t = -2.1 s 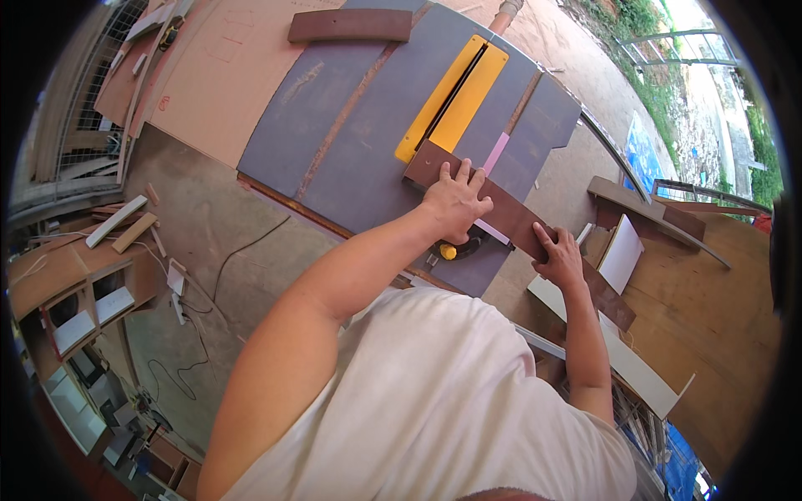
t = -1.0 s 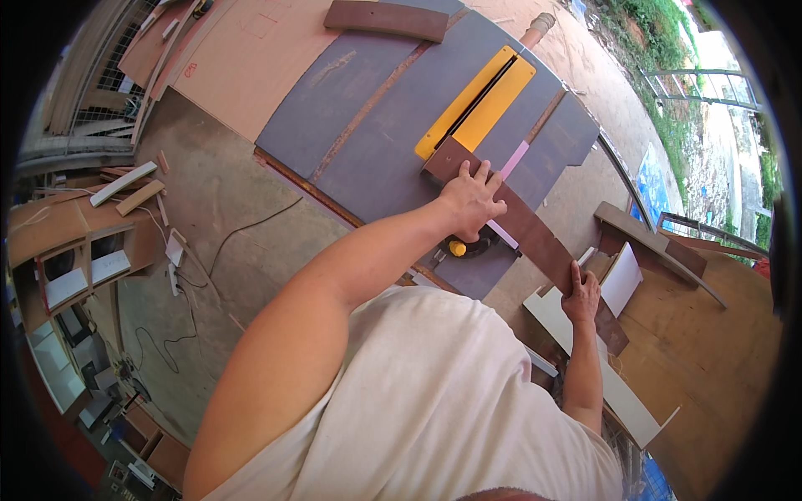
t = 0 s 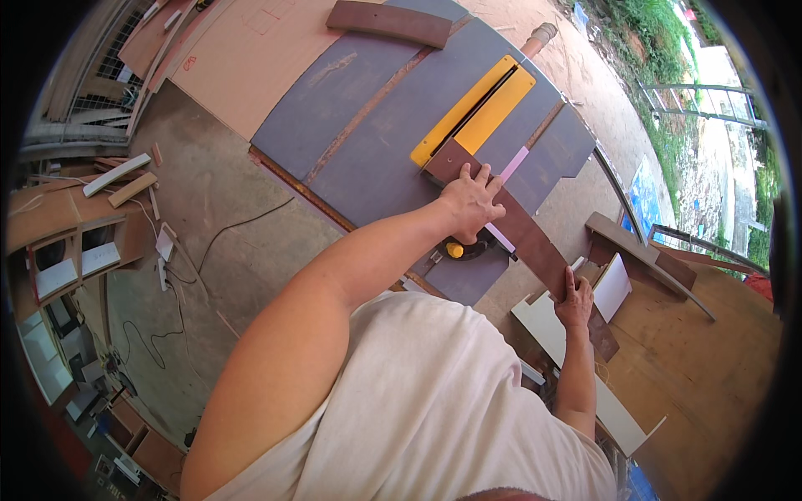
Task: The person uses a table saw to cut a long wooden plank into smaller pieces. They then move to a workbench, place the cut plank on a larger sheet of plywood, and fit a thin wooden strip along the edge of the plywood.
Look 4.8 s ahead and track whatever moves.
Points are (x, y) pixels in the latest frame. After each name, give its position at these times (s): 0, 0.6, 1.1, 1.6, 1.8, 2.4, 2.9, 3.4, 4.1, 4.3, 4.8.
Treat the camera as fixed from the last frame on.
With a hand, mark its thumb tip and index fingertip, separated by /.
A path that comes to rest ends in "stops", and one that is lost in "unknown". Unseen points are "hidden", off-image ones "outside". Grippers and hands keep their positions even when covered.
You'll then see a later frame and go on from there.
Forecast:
right hand: (561, 299)/(569, 265) (562, 299)/(568, 264) (562, 298)/(569, 265) (563, 298)/(569, 264) (563, 298)/(569, 265) (563, 298)/(567, 266) (541, 304)/(557, 260) (497, 254)/(511, 216) (553, 324)/(577, 283) (574, 321)/(585, 289) (579, 318)/(586, 289)

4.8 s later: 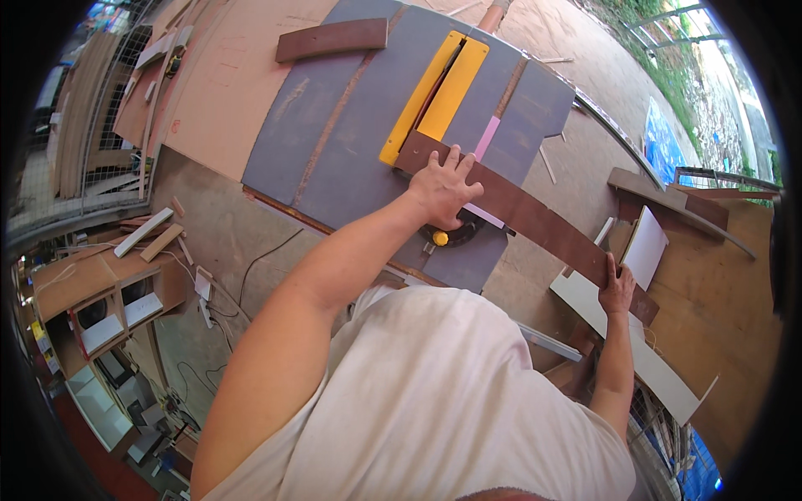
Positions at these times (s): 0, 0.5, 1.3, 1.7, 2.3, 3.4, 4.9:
long brown wooden plank: (529, 215) (530, 214) (531, 214) (541, 193) (541, 195) (529, 219) (530, 212)
black miter gauge with yellow knob: (452, 225) (455, 225) (455, 224) (467, 201) (468, 202) (453, 230) (457, 221)
left hand: (455, 218)/(470, 189) (456, 218)/(472, 189) (457, 217)/(471, 188) (471, 193)/(484, 164) (469, 195)/(485, 165) (455, 224)/(469, 195) (458, 216)/(473, 186)
right hand: (609, 285)/(610, 252) (613, 283)/(613, 251) (611, 284)/(612, 253) (622, 268)/(621, 234) (622, 268)/(620, 236) (611, 288)/(612, 256) (613, 281)/(612, 249)

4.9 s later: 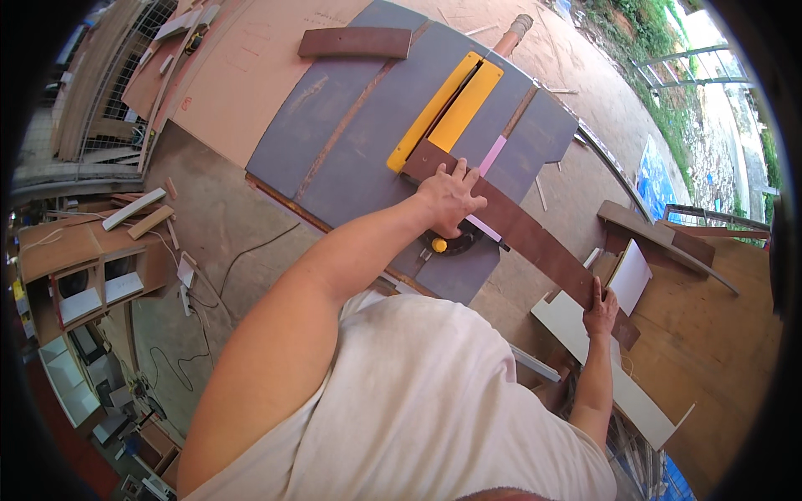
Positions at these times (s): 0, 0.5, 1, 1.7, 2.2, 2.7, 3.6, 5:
long brown wooden plank: (523, 233) (533, 220) (533, 220) (521, 236) (520, 237) (518, 242) (515, 242) (533, 216)
black miter gauge with yellow knob: (452, 234) (463, 219) (460, 218) (446, 236) (445, 237) (440, 239) (438, 238) (460, 213)
left hand: (455, 229)/(472, 202) (466, 212)/(485, 186) (464, 212)/(481, 185) (451, 230)/(467, 204) (450, 232)/(466, 204) (447, 233)/(470, 203) (445, 233)/(469, 202) (466, 206)/(481, 182)

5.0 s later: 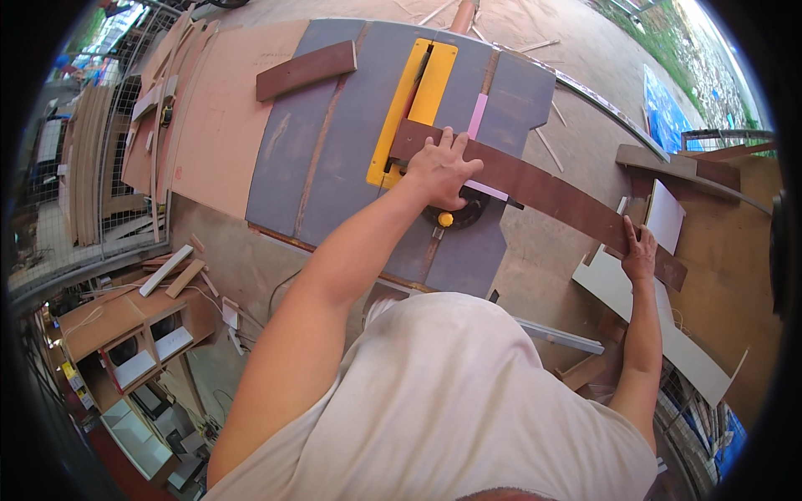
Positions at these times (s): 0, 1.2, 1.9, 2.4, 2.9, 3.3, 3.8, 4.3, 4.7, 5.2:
long brown wooden plank: (536, 188) (548, 159) (515, 234) (533, 243) (530, 296) (534, 267) (536, 244) stops
black miter gauge with yellow knob: (457, 205) (474, 173) (441, 254) (433, 275) (426, 268) (426, 268) (426, 268) (429, 266) (433, 273) (434, 277)
left hand: (460, 198)/(469, 169) (474, 171)/(489, 136) (442, 257)/(462, 224) (445, 267)/(432, 230) (487, 298)/(503, 270) (510, 254)/(513, 247) (530, 264)/(512, 243) (444, 261)/(450, 201) (450, 276)/(466, 218) (450, 274)/(472, 219)
right hand: (634, 249)/(626, 216) (642, 227)/(636, 191) (615, 292)/(614, 264) (634, 318)/(636, 288) (611, 396)/(598, 376) (592, 363)/(614, 325) (606, 305)/(618, 271) (610, 298)/(617, 260) (611, 301)/(617, 264) (612, 308)/(622, 267)

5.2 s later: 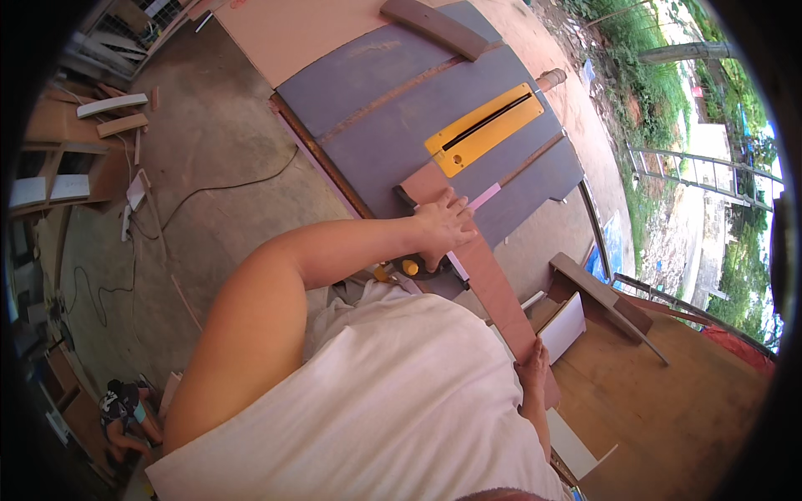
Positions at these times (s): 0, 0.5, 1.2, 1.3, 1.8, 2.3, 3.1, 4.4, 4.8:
long brown wooden plank: (489, 281) (487, 280) (496, 273) (496, 273) (502, 267) (516, 258) (517, 254) (501, 251) (501, 254)
black miter gauge with yellow knob: (424, 259) (423, 260) (437, 248) (438, 248) (445, 243) (460, 232) (464, 228) (451, 229) (449, 227)
left hand: (429, 266)/(473, 232) (429, 266)/(469, 232) (440, 252)/(476, 226) (441, 253)/(475, 226) (448, 247)/(479, 222) (462, 236)/(488, 212) (467, 233)/(491, 209) (449, 229)/(475, 201) (445, 223)/(472, 200)
right hand: (517, 365)/(541, 335) (517, 361)/(541, 333) (524, 355)/(547, 326) (524, 355)/(547, 325) (531, 348)/(551, 322) (541, 340)/(561, 313) (542, 339)/(563, 310) (535, 340)/(548, 310) (538, 338)/(550, 308)

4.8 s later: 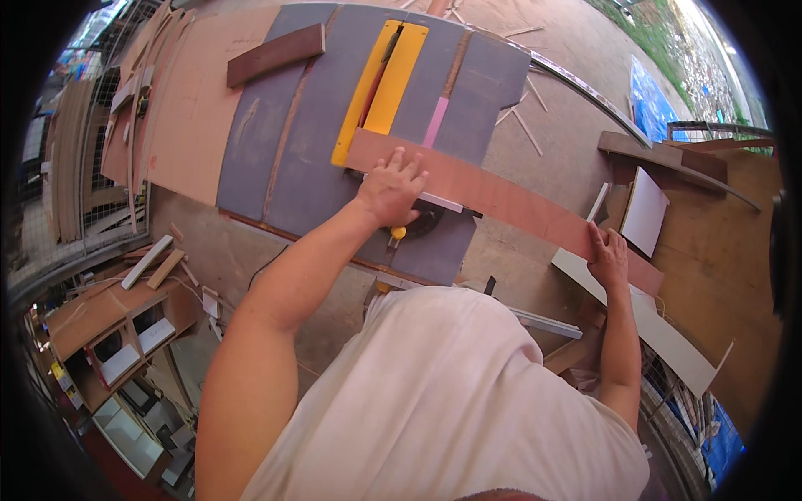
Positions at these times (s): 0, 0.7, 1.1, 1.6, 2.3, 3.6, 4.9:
long brown wooden plank: (497, 198) (499, 187) (514, 140) (518, 133) (522, 113) (605, 108) (409, 308)
black miter gauge with yellow knob: (411, 217) (415, 207) (435, 156) (442, 146) (450, 125) (453, 86) (453, 86)
left hand: (411, 211)/(424, 172) (417, 201)/(426, 164) (433, 151)/(441, 119) (439, 139)/(444, 110) (447, 119)/(448, 101) (507, 151)/(504, 110) (261, 399)/(259, 394)
right hand: (598, 258)/(593, 221) (599, 248)/(594, 213) (615, 214)/(607, 175) (618, 204)/(609, 163) (619, 193)/(614, 149) (654, 192)/(658, 151) (550, 303)/(534, 303)

